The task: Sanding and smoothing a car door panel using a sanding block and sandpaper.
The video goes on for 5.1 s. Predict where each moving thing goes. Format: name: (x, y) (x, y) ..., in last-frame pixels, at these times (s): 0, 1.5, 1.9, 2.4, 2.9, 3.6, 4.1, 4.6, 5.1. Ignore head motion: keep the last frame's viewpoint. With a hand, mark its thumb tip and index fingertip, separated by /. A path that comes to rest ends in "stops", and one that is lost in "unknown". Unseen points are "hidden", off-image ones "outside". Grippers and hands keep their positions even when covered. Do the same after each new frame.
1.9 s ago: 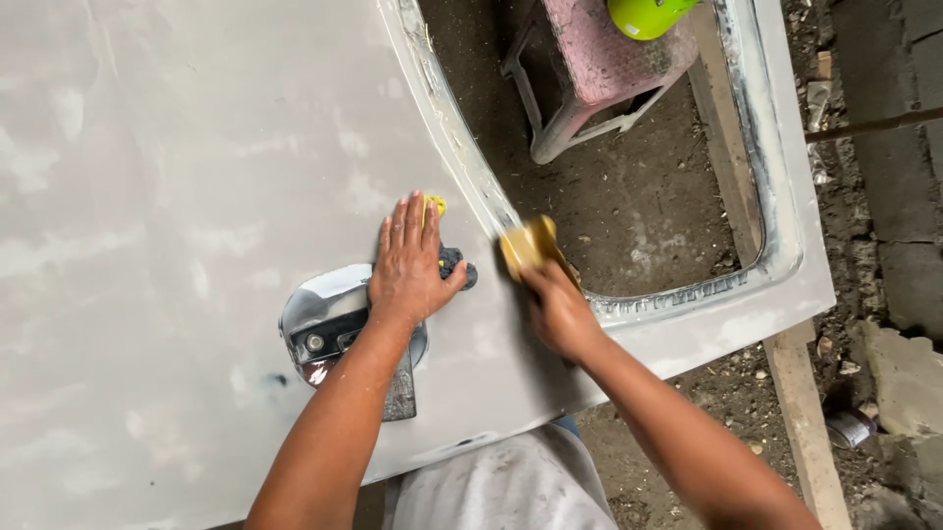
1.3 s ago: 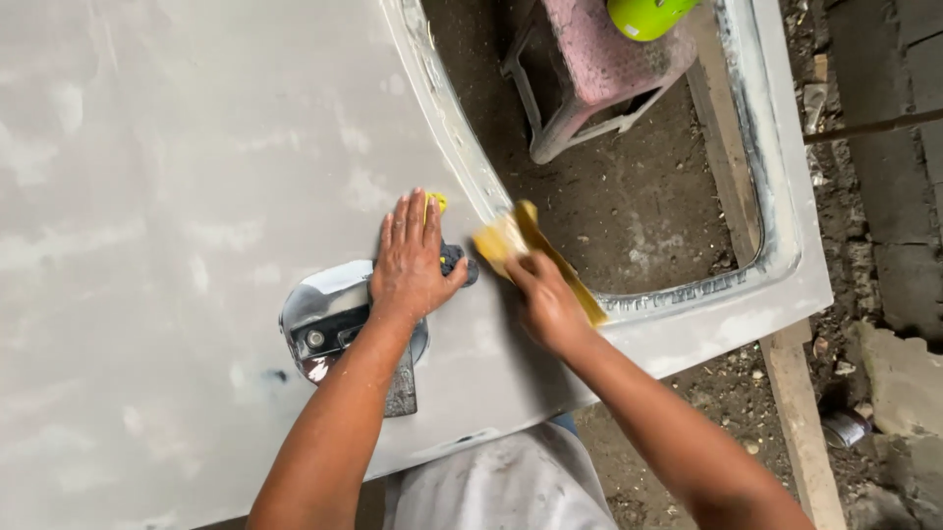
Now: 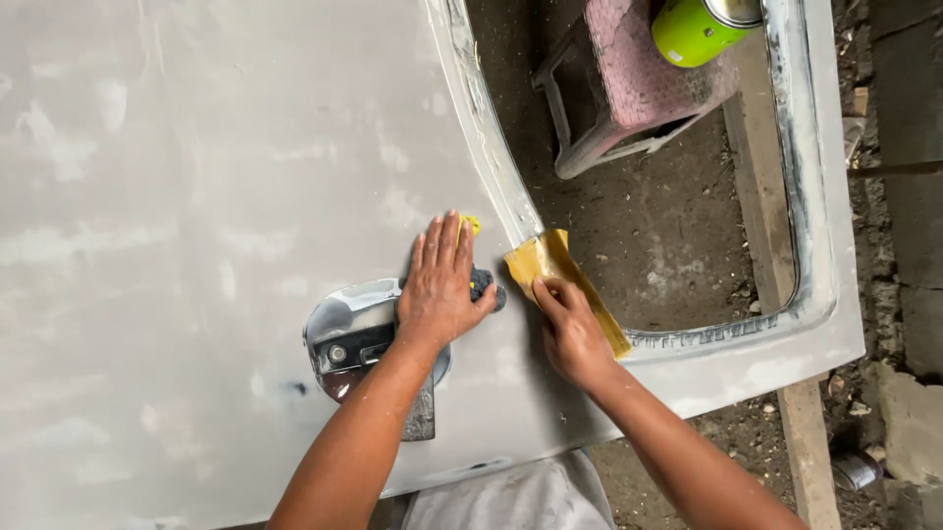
yellow-backed sandpaper sheet: (566, 286) (523, 176) (622, 359) (661, 376) (661, 378) (606, 374) (583, 365) (576, 353) (585, 367)
yellow and grey rag: (473, 262) (474, 259) (474, 264) (478, 262) (486, 350) (482, 347) (476, 344) (477, 335) (474, 342)
left hand: (493, 285)/(462, 217) (493, 287)/(464, 217) (492, 287)/(466, 220) (498, 294)/(473, 229) (517, 368)/(512, 319) (510, 363)/(509, 316) (503, 370)/(505, 323) stops
right hand: (548, 321)/(534, 275) (502, 209)/(493, 173) (592, 379)/(577, 349) (638, 390)/(620, 368) (607, 400)/(595, 376) (552, 380)/(549, 359) (530, 351)/(528, 333) (523, 331)/(525, 316) (532, 361)/(530, 341)

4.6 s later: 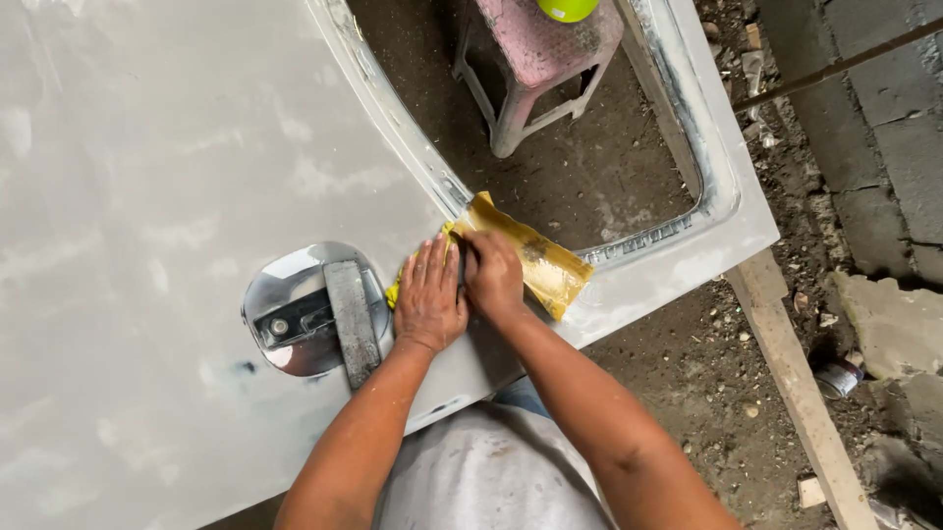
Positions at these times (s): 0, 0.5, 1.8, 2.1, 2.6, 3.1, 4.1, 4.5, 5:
yellow-backed sandpaper sheet: (523, 256) (538, 270) (540, 263) (566, 271) (571, 277) (585, 272) (573, 283) (629, 255) (574, 266)
yellow and grey rag: (430, 266) (429, 274) (428, 277) (429, 278) (429, 279) (429, 276) (433, 277) (449, 288) (482, 304)
left hand: (461, 294)/(451, 245) (461, 295)/(449, 247) (461, 296)/(447, 247) (462, 297)/(447, 249) (461, 298)/(447, 248) (461, 298)/(447, 248) (465, 298)/(452, 250) (481, 299)/(446, 262) (511, 314)/(478, 277)
right hand: (470, 250)/(468, 234) (488, 279)/(482, 262) (492, 290)/(487, 271) (514, 300)/(509, 282) (520, 308)/(515, 287) (551, 306)/(535, 288) (529, 311)/(521, 287) (598, 298)/(590, 286) (550, 312)/(546, 297)

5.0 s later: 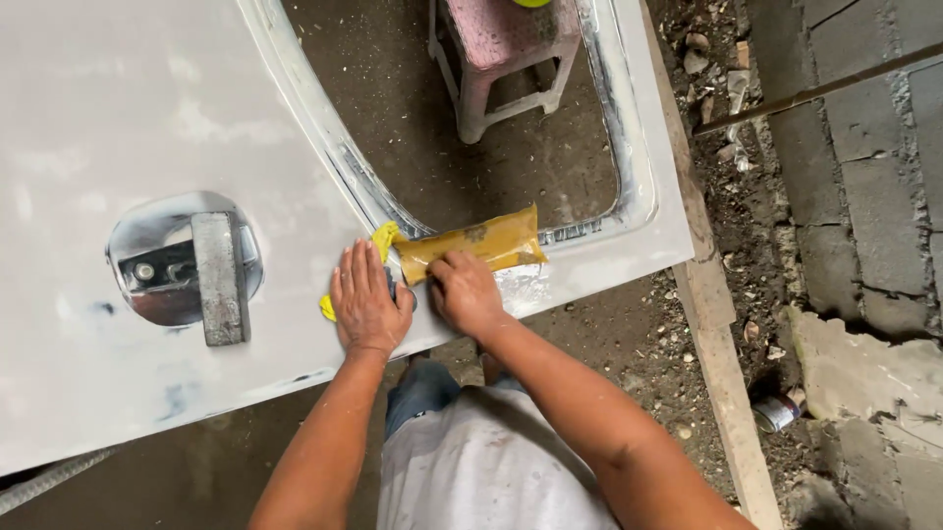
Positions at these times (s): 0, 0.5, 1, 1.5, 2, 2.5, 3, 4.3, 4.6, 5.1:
yellow-backed sandpaper sheet: (471, 246) (536, 238) (600, 220) (610, 215) (545, 219) (484, 232) (480, 238) (617, 203) (705, 212) (709, 208)
yellow and grey rag: (368, 271) (366, 270) (367, 268) (368, 266) (372, 266) (373, 263) (370, 264) (483, 255) (539, 239) (503, 237)
left hand: (399, 286)/(366, 243) (400, 287)/(366, 242) (400, 286)/(367, 240) (400, 285)/(368, 239) (400, 284)/(369, 239) (402, 284)/(371, 238) (402, 284)/(369, 239) (538, 284)/(522, 237) (596, 280)/(594, 228) (550, 274)/(540, 233)
right hand: (440, 290)/(437, 273) (513, 274)/(507, 260) (571, 256)/(566, 241) (579, 258)/(581, 237) (530, 274)/(526, 254) (461, 288)/(456, 263) (445, 284)/(446, 272) (580, 257)/(577, 238) (666, 238)/(659, 220) (672, 232)/(667, 207)

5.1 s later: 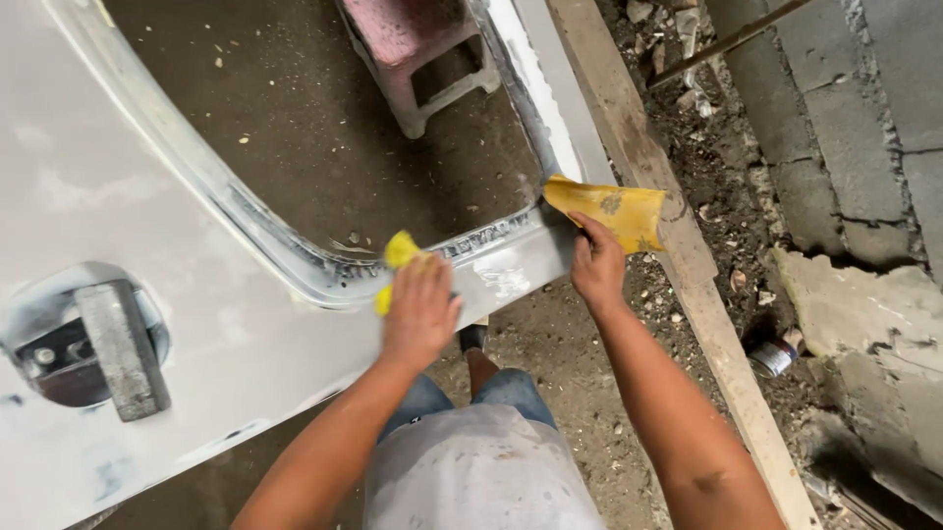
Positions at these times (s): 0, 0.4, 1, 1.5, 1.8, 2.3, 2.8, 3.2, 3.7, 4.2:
yellow-backed sandpaper sheet: (609, 212) (637, 191) (506, 266) (519, 260) (365, 308) (378, 302) (606, 231) (613, 235) (615, 225) (609, 241)
yellow and grey rag: (404, 271) (531, 224) (246, 320) (247, 320) (250, 319) (260, 317) (389, 281) (390, 290) (346, 298) (352, 290)
left hand: (460, 301)/(442, 261) (571, 272)/(573, 232) (287, 354)/(261, 312) (289, 357)/(264, 314) (291, 360)/(265, 314) (310, 347)/(266, 306) (447, 310)/(428, 263) (438, 320)/(389, 274) (368, 335)/(346, 303) (378, 327)/(354, 295)
right hand: (581, 238)/(572, 214) (626, 225)/(619, 202) (466, 298)/(466, 272) (486, 267)/(486, 254) (362, 360)/(343, 329) (374, 371)/(357, 339) (512, 275)/(509, 264) (554, 276)/(564, 223) (570, 255)/(571, 221) (545, 252)/(547, 246)

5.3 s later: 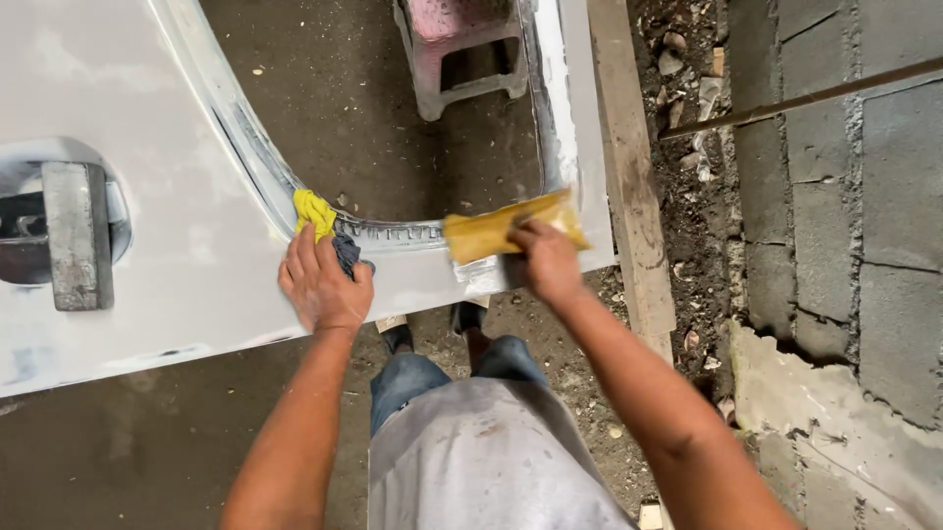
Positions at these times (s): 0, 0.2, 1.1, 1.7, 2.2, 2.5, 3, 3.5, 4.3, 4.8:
yellow-backed sandpaper sheet: (513, 228) (456, 232) (488, 225) (445, 235) (624, 193) (612, 194) (511, 226) (316, 202) (455, 246) (403, 256)
yellow and grey rag: (326, 230) (325, 229) (326, 227) (325, 226) (450, 214) (548, 201) (267, 226) (186, 215) (176, 211) (178, 210)
left hand: (356, 263)/(328, 235) (356, 264)/(331, 236) (358, 263)/(330, 234) (355, 263)/(330, 232) (491, 258)/(489, 217) (557, 247)/(575, 218) (265, 267)/(266, 230) (215, 259)/(197, 215) (200, 261)/(186, 213) (202, 258)/(185, 209)
right hand: (517, 256)/(508, 236) (474, 258)/(461, 245) (484, 256)/(487, 239) (448, 278)/(445, 249) (625, 241)/(616, 220) (614, 241)/(610, 223) (525, 260)/(510, 227) (326, 250)/(320, 220) (446, 278)/(454, 246) (399, 291)/(396, 259)

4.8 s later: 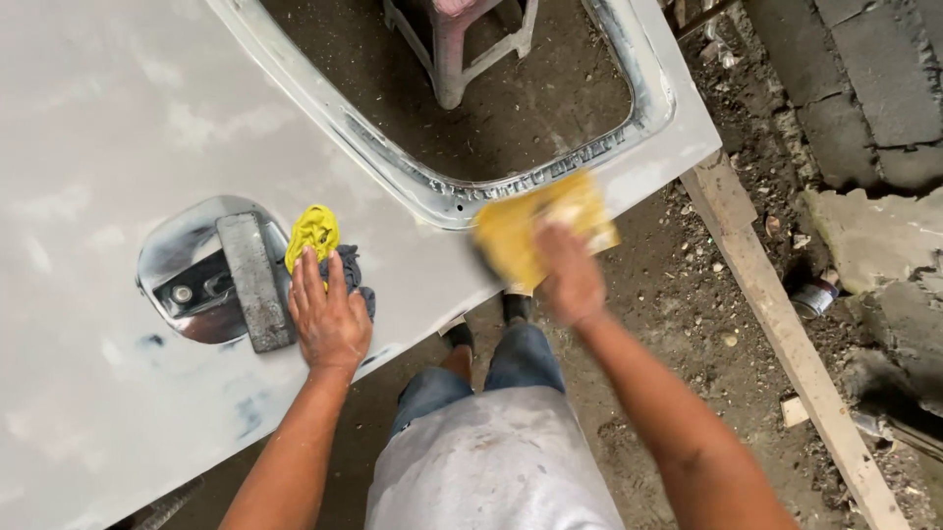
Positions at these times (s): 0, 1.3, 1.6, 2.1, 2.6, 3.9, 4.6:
yellow-backed sandpaper sheet: (544, 228) (648, 142) (643, 159) (715, 115) (557, 208) (352, 311) (381, 315)
yellow and grey rag: (324, 255) (438, 218) (441, 218) (637, 149) (369, 224) (422, 308) (450, 294)
grey rectangular sanding block: (255, 281) (255, 281) (255, 281) (255, 281) (255, 281) (255, 281) (295, 305)
left hand: (356, 294)/(331, 252) (472, 258)/(454, 213) (474, 259)/(456, 214) (652, 203)/(662, 163) (386, 258)/(363, 217) (381, 393)/(377, 374) (344, 337)/(290, 305)
right hand: (544, 265)/(532, 236) (644, 177)/(649, 145) (653, 202)/(641, 169) (718, 145)/(699, 175) (575, 246)/(557, 206) (426, 351)/(427, 309) (434, 325)/(431, 287)

